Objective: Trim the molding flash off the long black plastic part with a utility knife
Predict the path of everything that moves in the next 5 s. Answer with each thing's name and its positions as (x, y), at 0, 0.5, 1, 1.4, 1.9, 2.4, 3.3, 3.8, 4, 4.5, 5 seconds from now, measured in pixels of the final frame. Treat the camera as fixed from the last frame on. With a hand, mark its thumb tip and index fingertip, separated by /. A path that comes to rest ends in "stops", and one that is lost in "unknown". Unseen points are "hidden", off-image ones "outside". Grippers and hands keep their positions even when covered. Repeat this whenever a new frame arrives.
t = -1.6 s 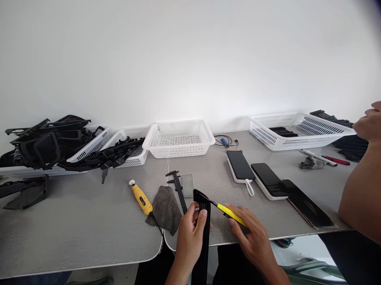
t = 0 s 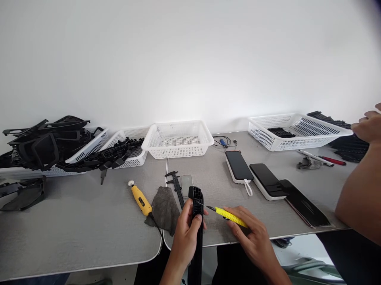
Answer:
long black plastic part: (198, 248) (197, 244) (200, 240) (199, 238) (200, 235) (201, 237) (201, 231) (199, 230) (200, 230) (201, 227) (199, 225)
yellow and black utility knife: (227, 215) (228, 210) (232, 204) (228, 210) (225, 213) (222, 213) (229, 208) (229, 207) (229, 209) (229, 207) (226, 215)
left hand: (201, 212)/(203, 202) (200, 214)/(196, 195) (205, 215)/(204, 199) (198, 207)/(194, 195) (198, 207)/(194, 196) (200, 209)/(197, 198) (203, 215)/(201, 197) (200, 213)/(199, 197) (200, 212)/(199, 197) (201, 209)/(199, 196) (196, 206)/(194, 193)
right hand: (228, 221)/(221, 209) (229, 215)/(224, 205) (234, 211)/(230, 203) (228, 216)/(224, 209) (224, 220)/(220, 207) (224, 219)/(218, 206) (228, 213)/(226, 208) (230, 215)/(228, 210) (229, 215)/(227, 209) (229, 212)/(227, 207) (229, 220)/(225, 216)

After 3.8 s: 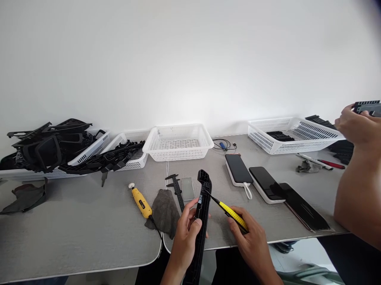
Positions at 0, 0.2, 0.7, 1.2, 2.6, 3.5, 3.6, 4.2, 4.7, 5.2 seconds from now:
long black plastic part: (200, 234) (201, 234) (202, 231) (200, 228) (199, 228) (199, 218) (198, 217) (200, 215) (199, 213) (196, 214)
yellow and black utility knife: (229, 211) (229, 213) (230, 211) (227, 219) (225, 220) (224, 213) (228, 211) (227, 213) (226, 213) (223, 219)
left hand: (201, 216)/(200, 201) (200, 215)/(200, 200) (202, 212)/(199, 199) (197, 209)/(195, 196) (193, 207)/(192, 198) (197, 214)/(194, 197) (196, 213)/(193, 196) (198, 215)/(194, 198) (195, 211)/(192, 197) (192, 209)/(191, 201)
right hand: (231, 219)/(228, 213) (230, 218)/(227, 213) (230, 216)/(227, 211) (229, 224)/(225, 220) (226, 224)/(222, 220) (225, 220)/(222, 213) (228, 220)/(224, 213) (227, 221)/(222, 211) (227, 223)/(224, 214) (225, 226)/(220, 218)

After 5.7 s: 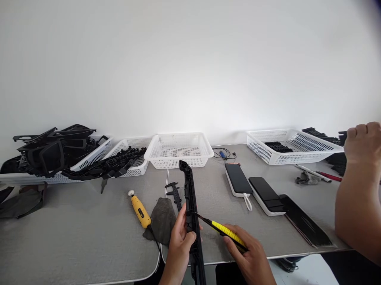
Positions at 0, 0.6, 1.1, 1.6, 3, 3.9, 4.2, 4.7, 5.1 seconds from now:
long black plastic part: (193, 222) (194, 221) (193, 220) (194, 222) (194, 218) (195, 217) (196, 213) stops
yellow and black utility knife: (222, 229) (222, 229) (224, 231) (223, 227) (225, 234) (224, 235) (224, 237) (220, 235) (223, 237)
left hand: (193, 229)/(186, 203) (195, 223)/(187, 203) (192, 219)/(185, 203) (195, 223)/(188, 206) (198, 226)/(188, 202) (198, 228)/(188, 203) (199, 228)/(189, 202) (198, 226)/(187, 202) (199, 225)/(193, 206)
right hand: (224, 237)/(220, 229) (224, 236)/(221, 230) (225, 237)/(221, 231) (224, 235)/(221, 228) (226, 240)/(223, 237) (226, 241)/(222, 237) (226, 242)/(223, 239) (220, 241)/(218, 237) (222, 242)/(219, 239)

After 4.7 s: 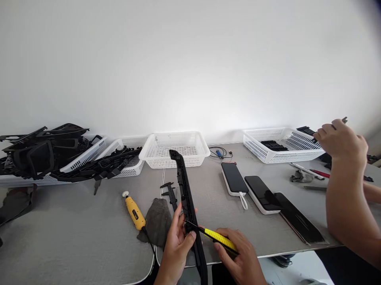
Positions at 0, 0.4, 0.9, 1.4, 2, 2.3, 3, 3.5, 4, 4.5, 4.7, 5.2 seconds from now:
left hand: (193, 228)/(182, 203) (194, 226)/(188, 206) (191, 226)/(182, 204) (193, 228)/(184, 203) (193, 227)/(184, 203) (192, 224)/(183, 202) (189, 231)/(184, 204) (195, 225)/(188, 205) (186, 222)/(183, 204) (192, 223)/(183, 203) stops
right hand: (215, 242)/(213, 237) (217, 243)/(215, 240) (219, 246)/(217, 244) (221, 245)/(218, 240) (219, 243)/(217, 239) (220, 240)/(218, 237) (218, 245)/(216, 241) (215, 247)/(212, 236) (215, 246)/(211, 235) (235, 227)/(233, 213) (240, 227)/(238, 218) (216, 242)/(212, 227)

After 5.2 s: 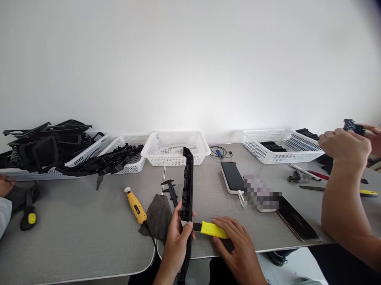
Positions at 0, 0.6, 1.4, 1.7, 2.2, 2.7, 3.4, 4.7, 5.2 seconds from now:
long black plastic part: (187, 209) (186, 209) (184, 206) (184, 205) (185, 200) (188, 189) (186, 189) (187, 184) (188, 185)
yellow and black utility knife: (211, 229) (215, 239) (214, 246) (214, 244) (214, 239) (215, 230) stops
left hand: (190, 217)/(183, 200) (184, 214)/(181, 198) (176, 213)/(180, 199) (175, 212)/(181, 199) (179, 212)/(183, 202) (186, 218)/(183, 199) (186, 219)/(183, 199) (188, 214)/(189, 201) (189, 214)/(190, 203)
right hand: (214, 236)/(210, 222) (216, 242)/(210, 233) (217, 245)/(216, 248) (217, 241)/(218, 247) (217, 236)/(217, 243) (219, 232)/(217, 235) (219, 232)/(217, 237) (222, 232)/(219, 231) (222, 235)/(218, 233)

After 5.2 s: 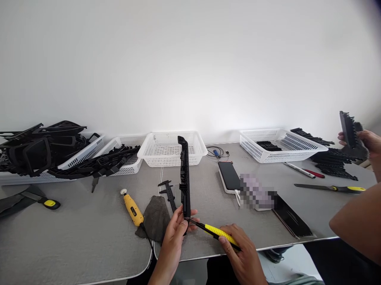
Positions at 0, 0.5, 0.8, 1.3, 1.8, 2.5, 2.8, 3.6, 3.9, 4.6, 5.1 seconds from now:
long black plastic part: (185, 186) (185, 185) (185, 185) (185, 185) (186, 187) (186, 193) (184, 191) (184, 203) stops
left hand: (186, 215)/(187, 204) (185, 216)/(187, 204) (186, 216)/(188, 204) (186, 216)/(188, 204) (185, 217)/(186, 204) (186, 217)/(189, 206) (183, 214)/(190, 207) (185, 218)/(189, 208) (185, 217)/(191, 210) (187, 218)/(191, 211) (187, 218)/(188, 205)
right hand: (219, 236)/(215, 234) (217, 235)/(214, 234) (218, 234)/(215, 234) (218, 234)/(215, 233) (218, 234)/(215, 230) (218, 238)/(215, 234) (214, 242)/(212, 233) (213, 236)/(212, 230) (214, 234)/(212, 229) (217, 235)/(215, 231) (221, 234)/(218, 230)

